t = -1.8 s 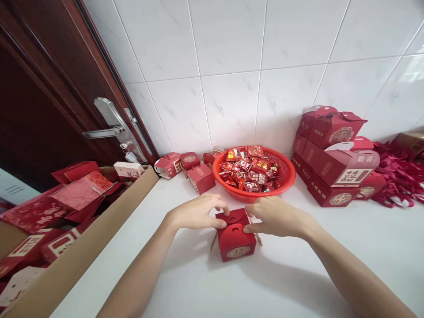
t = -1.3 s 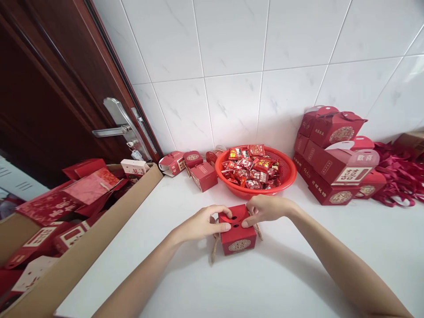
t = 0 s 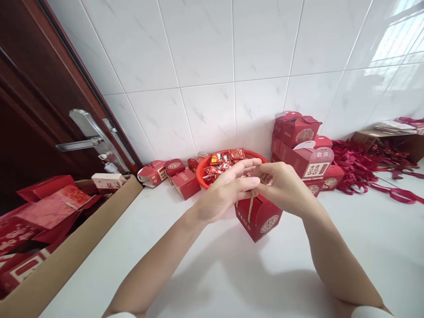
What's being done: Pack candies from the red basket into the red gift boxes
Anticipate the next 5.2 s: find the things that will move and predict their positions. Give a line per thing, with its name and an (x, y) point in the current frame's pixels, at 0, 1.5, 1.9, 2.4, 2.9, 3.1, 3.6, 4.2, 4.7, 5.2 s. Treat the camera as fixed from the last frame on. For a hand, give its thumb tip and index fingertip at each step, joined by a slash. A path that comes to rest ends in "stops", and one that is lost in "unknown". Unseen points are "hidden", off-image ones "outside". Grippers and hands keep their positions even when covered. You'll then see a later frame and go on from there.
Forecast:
red gift box with rope handles: (258, 215) hidden (333, 189) stops
red and white gift box with ribbon: (152, 174) (152, 174) (152, 174) (152, 174) (152, 174) (152, 174) (143, 159) (220, 264) (228, 229) (229, 230)
left hand: (261, 179)/(265, 163) (217, 211)/(215, 212) (217, 213)/(216, 212) (215, 213)/(215, 212) (146, 189)/(146, 189) (157, 184)/(154, 185) (133, 161)/(134, 155) (215, 232)/(230, 236) (221, 234)/(220, 244) (217, 247)/(221, 220)

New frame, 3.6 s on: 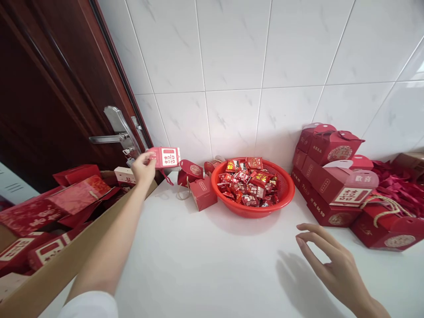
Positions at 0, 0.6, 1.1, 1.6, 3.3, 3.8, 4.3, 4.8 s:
red and white gift box with ribbon: (164, 158) (240, 300) (248, 253) (247, 254) (173, 163) (174, 176) stops
red gift box with rope handles: (189, 172) (189, 172) (189, 172) (189, 172) (189, 172) (180, 183) (196, 206) (225, 250)
left hand: (154, 159)/(156, 153) (234, 256)/(250, 263) (238, 257)/(236, 267) (231, 270)/(236, 237) (169, 165)/(167, 155) (183, 187)/(175, 171) unknown
right hand: (302, 242)/(298, 243) (289, 234)/(285, 228) (268, 249)/(265, 250) (264, 260)/(270, 259) (271, 276)/(263, 259) (268, 276)/(259, 265) (266, 278)/(256, 265) (252, 245)/(248, 226)

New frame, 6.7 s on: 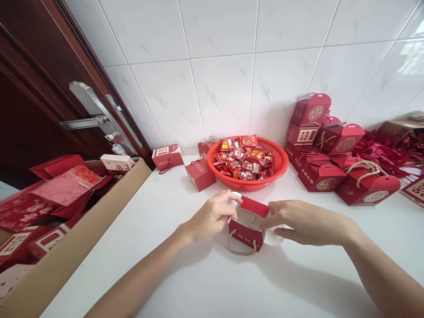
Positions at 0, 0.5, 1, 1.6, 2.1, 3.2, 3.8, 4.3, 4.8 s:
red gift box with rope handles: (249, 224) (251, 227) (254, 231) (252, 213) stops
left hand: (225, 213)/(233, 228) (248, 251)/(247, 201) (247, 262)/(251, 217) (231, 218)/(235, 201) (246, 181)/(244, 172) (242, 160)/(243, 160) (246, 157)/(245, 145) (235, 160)/(244, 157) (251, 185)/(255, 177)
right hand: (277, 232)/(262, 237) (265, 235)/(259, 206) (259, 222)/(253, 205) (271, 202)/(270, 197) (249, 158)/(253, 161) (253, 155)/(257, 157) (257, 149)/(260, 149) (263, 144)/(266, 145) (264, 144)/(268, 145)

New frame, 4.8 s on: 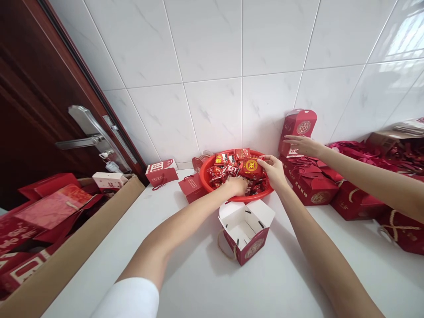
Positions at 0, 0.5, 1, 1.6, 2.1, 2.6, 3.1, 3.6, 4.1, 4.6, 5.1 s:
red candy packet with yellow circle: (250, 166) (251, 166) (249, 167) (244, 189) stops
large red snack packet with white edge: hidden hidden hidden hidden (252, 168) (246, 171) (248, 169) (259, 170) (258, 192) (257, 192) (270, 177)
small red wrapped candy: hidden hidden (226, 165) (227, 165) (225, 165) (223, 162) (224, 170) (231, 187) (245, 230) stops
red, black and white wrapped candy: hidden hidden hidden hidden hidden hidden hidden hidden (228, 172) (235, 235) (235, 235)
left hand: (246, 200)/(250, 191) (234, 179)/(239, 174) (232, 171)/(232, 165) (236, 171)/(234, 166) (233, 170)/(232, 165) (228, 164)/(227, 159) (230, 169)/(232, 158) (237, 196)/(238, 172) (224, 177)/(230, 177) (227, 190)/(230, 190) (226, 172)/(231, 169)
right hand: (255, 159)/(260, 159) (256, 158)/(260, 159) (254, 159)/(259, 160) (232, 180)/(235, 174) (247, 161)/(254, 165) (243, 163)/(242, 164) (244, 161)/(243, 164) (252, 159)/(245, 162) (246, 192)/(259, 201) (243, 188)/(243, 192) (259, 170)/(258, 172)

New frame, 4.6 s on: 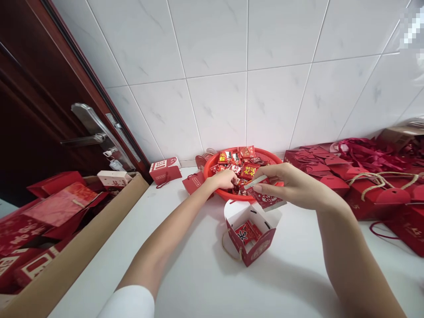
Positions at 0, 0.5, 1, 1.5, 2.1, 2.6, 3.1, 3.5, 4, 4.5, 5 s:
red gift box with rope handles: (251, 233) (251, 233) (251, 233) (251, 233) (249, 237) (250, 241) (251, 243) (252, 240) (254, 240) (248, 237) (253, 238)
large red snack packet with white edge: (265, 192) (279, 176) (281, 172) (282, 174) (249, 224) (248, 244) (248, 244) hidden hidden hidden hidden
left hand: (232, 188)/(234, 189) (230, 170)/(236, 167) (234, 180)/(233, 176) (245, 178)/(241, 173) (231, 228)/(234, 212) (231, 241)/(239, 217) (238, 246)/(243, 210) (244, 234)/(243, 199) (253, 244)/(252, 230) (248, 240)/(246, 220) (265, 206)/(267, 188)
right hand: (251, 188)/(250, 192) (268, 169)/(265, 171) (270, 164)/(268, 167) (269, 165)/(269, 168) (240, 206)/(244, 209) (269, 230)/(277, 221) (272, 219)/(273, 215) (266, 259)/(266, 244) (259, 237)/(257, 215) (258, 228)/(275, 218) (250, 217)/(253, 207)

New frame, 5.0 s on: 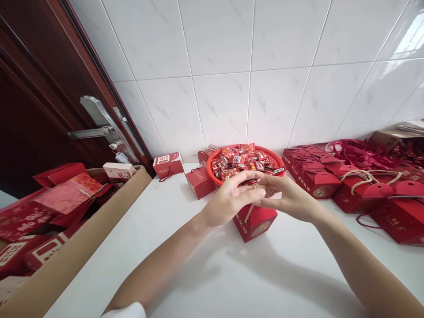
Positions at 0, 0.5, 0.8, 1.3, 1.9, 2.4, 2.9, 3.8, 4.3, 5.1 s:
red gift box with rope handles: (254, 218) (305, 200) (323, 143) (295, 141) (295, 143) (295, 142) (295, 142) (292, 144) (293, 143) (299, 142)
left hand: (266, 190)/(267, 177) (254, 191)/(254, 184) (246, 229)/(245, 232) unknown
right hand: (252, 202)/(254, 195) (308, 150)/(308, 151) (325, 100)/(333, 103) (297, 125)/(297, 126) (289, 139)/(295, 133) (292, 137)/(297, 128) (310, 189)/(329, 191) (288, 147)/(289, 135) (287, 142)/(287, 138) (257, 241)/(249, 237)

